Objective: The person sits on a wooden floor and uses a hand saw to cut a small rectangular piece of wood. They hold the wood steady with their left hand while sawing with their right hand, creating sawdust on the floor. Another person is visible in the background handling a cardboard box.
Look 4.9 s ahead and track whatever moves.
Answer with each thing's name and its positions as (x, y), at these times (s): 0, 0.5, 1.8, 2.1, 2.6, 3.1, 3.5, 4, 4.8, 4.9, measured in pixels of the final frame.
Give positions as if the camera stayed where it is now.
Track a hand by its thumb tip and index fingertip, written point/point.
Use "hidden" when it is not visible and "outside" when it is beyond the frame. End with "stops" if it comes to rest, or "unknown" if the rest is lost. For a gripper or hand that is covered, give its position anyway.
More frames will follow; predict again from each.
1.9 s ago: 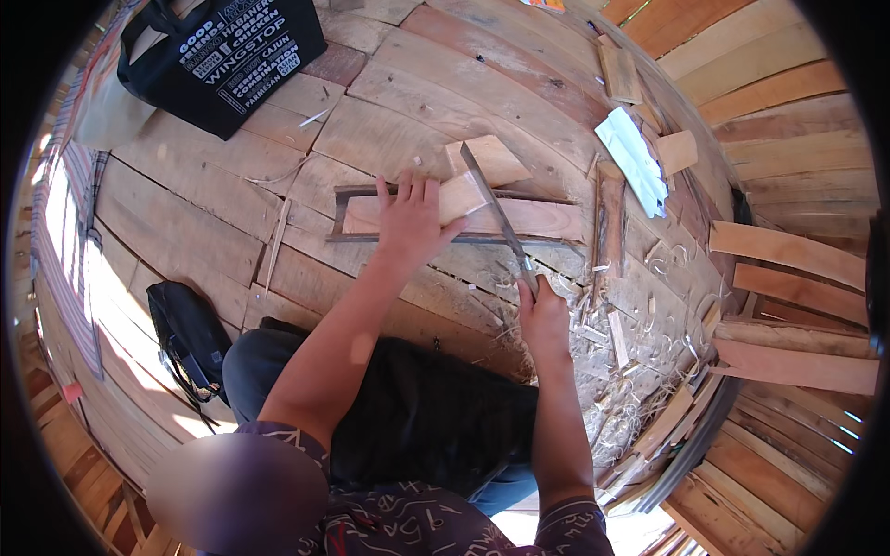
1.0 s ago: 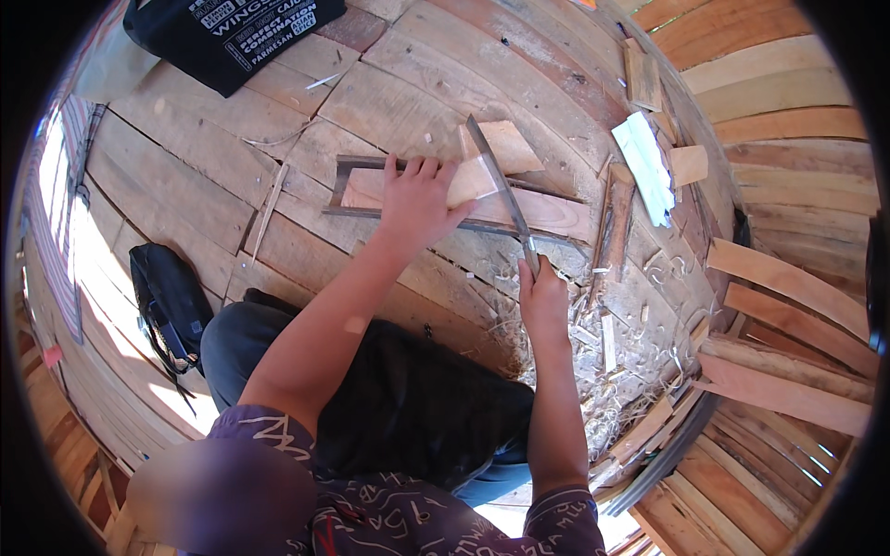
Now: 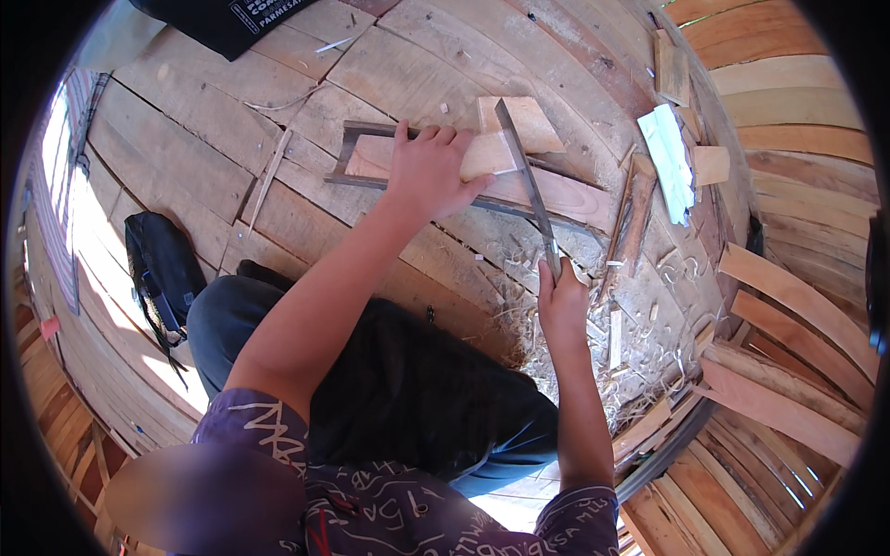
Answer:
hand saw with long wooden handle: (538, 208) (543, 200) (546, 192) (532, 165) (535, 169) (534, 167) (546, 194) (544, 205) (549, 201) (557, 222)
right hand: (542, 263)/(553, 264) (547, 256)/(557, 263) (549, 245)/(560, 247) (537, 220)/(548, 224) (541, 225)/(552, 225) (537, 222)/(547, 224) (545, 248)/(557, 253) (543, 259)/(553, 263) (548, 255)/(559, 255) (556, 274)/(567, 271)

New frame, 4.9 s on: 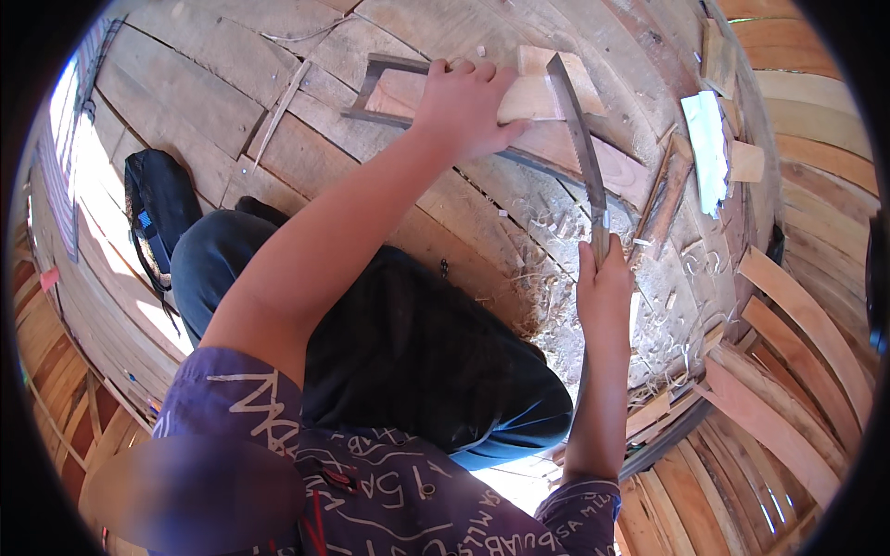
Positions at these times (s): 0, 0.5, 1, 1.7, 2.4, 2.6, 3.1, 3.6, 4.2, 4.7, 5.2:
hand saw with long wooden handle: (594, 186) (592, 182) (576, 119) (574, 113) (574, 114) (579, 122) (579, 119) (576, 121) (582, 130) (592, 174) (597, 179)
right hand: (587, 242)/(598, 240) (583, 235)/(593, 237) (571, 176)/(584, 180) (569, 174)/(583, 175) (571, 171)/(584, 169) (576, 189)/(588, 185) (575, 181)/(587, 181) (575, 181)/(586, 178) (580, 196)/(591, 191) (584, 226)/(593, 222) (588, 236)/(600, 227)

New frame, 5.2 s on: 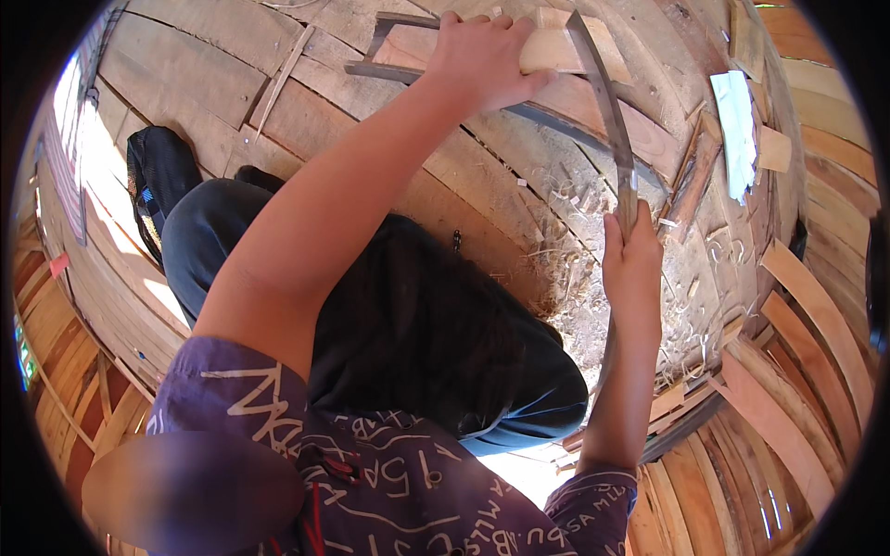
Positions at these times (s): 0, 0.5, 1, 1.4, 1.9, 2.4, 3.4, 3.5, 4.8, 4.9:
hand saw with long wooden handle: (622, 150) (616, 147) (611, 134) (606, 113) (606, 118) (607, 131) (607, 132) (606, 135) (601, 144) (596, 127)
right hand: (611, 211)/(624, 202) (609, 216)/(619, 211) (602, 197)/(614, 192) (600, 180)/(611, 173) (597, 185)/(608, 179) (596, 193)/(607, 187) (595, 192)/(606, 187) (597, 205)/(609, 200) (591, 212)/(604, 206) (588, 184)/(601, 175)

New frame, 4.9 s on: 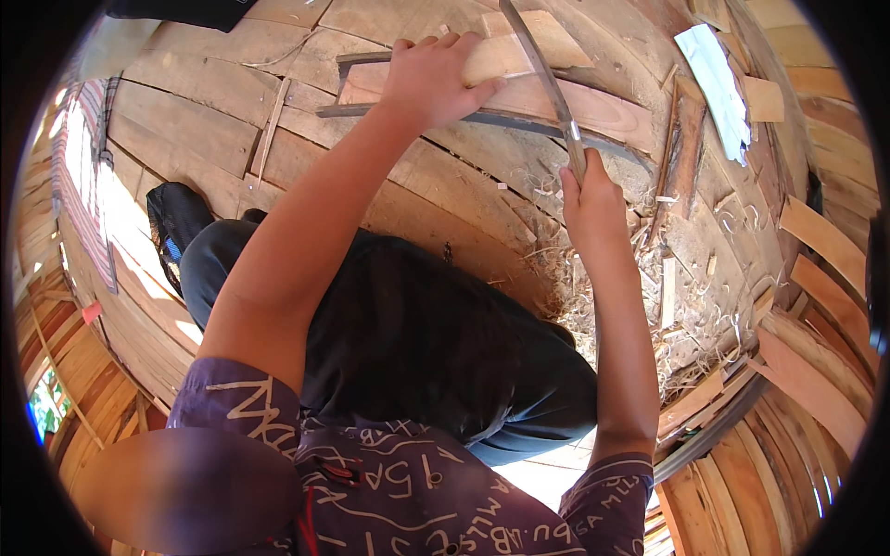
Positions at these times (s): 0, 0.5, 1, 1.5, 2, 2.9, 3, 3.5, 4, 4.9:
hand saw with long wooden handle: (563, 110) (560, 88) (561, 89) (578, 128) (574, 96) (569, 93) (573, 97) (563, 93) (552, 77) (580, 137)
right hand: (566, 169)/(579, 157) (566, 153)/(579, 143) (565, 159)/(577, 148) (577, 192)/(588, 183) (571, 158)/(582, 150) (569, 160)/(579, 157) (572, 162)/(581, 156) (564, 161)/(576, 152) (560, 147)/(573, 138) (582, 205)/(591, 195)

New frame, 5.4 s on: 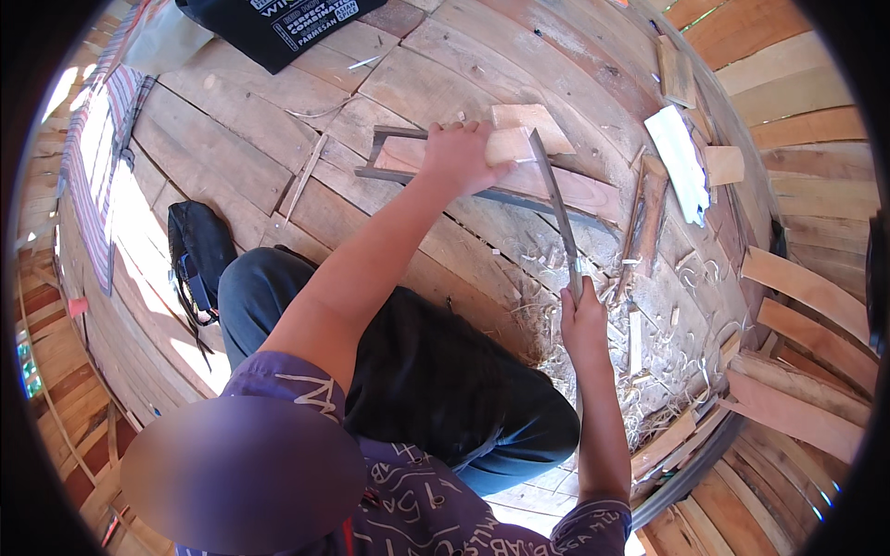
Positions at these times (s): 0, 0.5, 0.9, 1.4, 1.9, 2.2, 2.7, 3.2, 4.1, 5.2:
hand saw with long wooden handle: (567, 236) (573, 245) (573, 222) (571, 232) (573, 235) (582, 258) (570, 236) (575, 246) (568, 221) (566, 230)
right hand: (564, 286)/(573, 279) (568, 296)/(578, 290) (574, 273)/(581, 268) (570, 287)/(577, 280) (571, 287)/(578, 281) (577, 307)/(585, 301) (569, 293)/(578, 285) (567, 292)/(576, 283) (563, 271)/(572, 266) (563, 272)/(569, 271)

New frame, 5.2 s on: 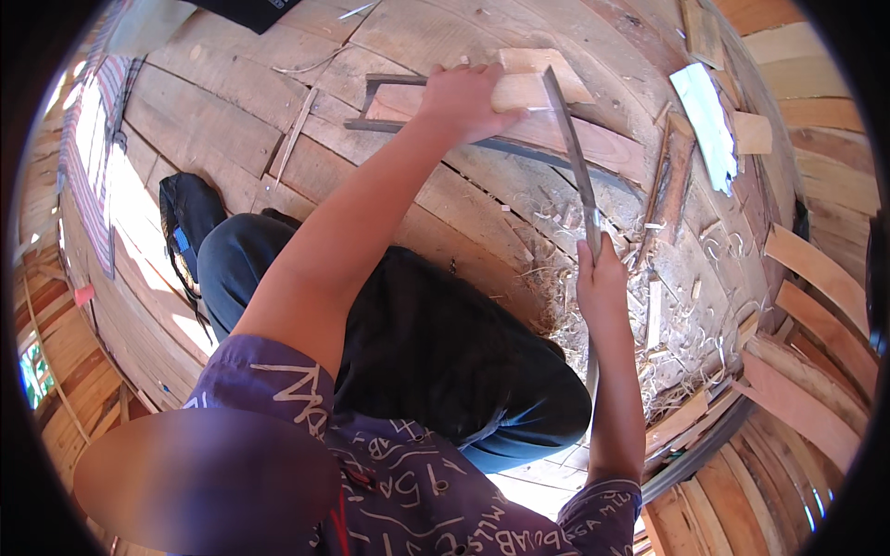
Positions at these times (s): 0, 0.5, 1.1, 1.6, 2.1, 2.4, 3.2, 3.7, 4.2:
hand saw with long wooden handle: (585, 189) (584, 177) (582, 151) (583, 165) (591, 191) (584, 148) stops
small pale rectangular wood block: (513, 93) (516, 94) (523, 95) (521, 93) (522, 97) (527, 95) stops
right hand: (581, 235)/(588, 234) (577, 227)/(583, 226) (578, 203)/(582, 206) (579, 217)/(583, 223) (583, 232)/(587, 234) (580, 201)/(585, 206) (580, 196)/(586, 197) (581, 203)/(585, 207) (581, 198)/(584, 199)

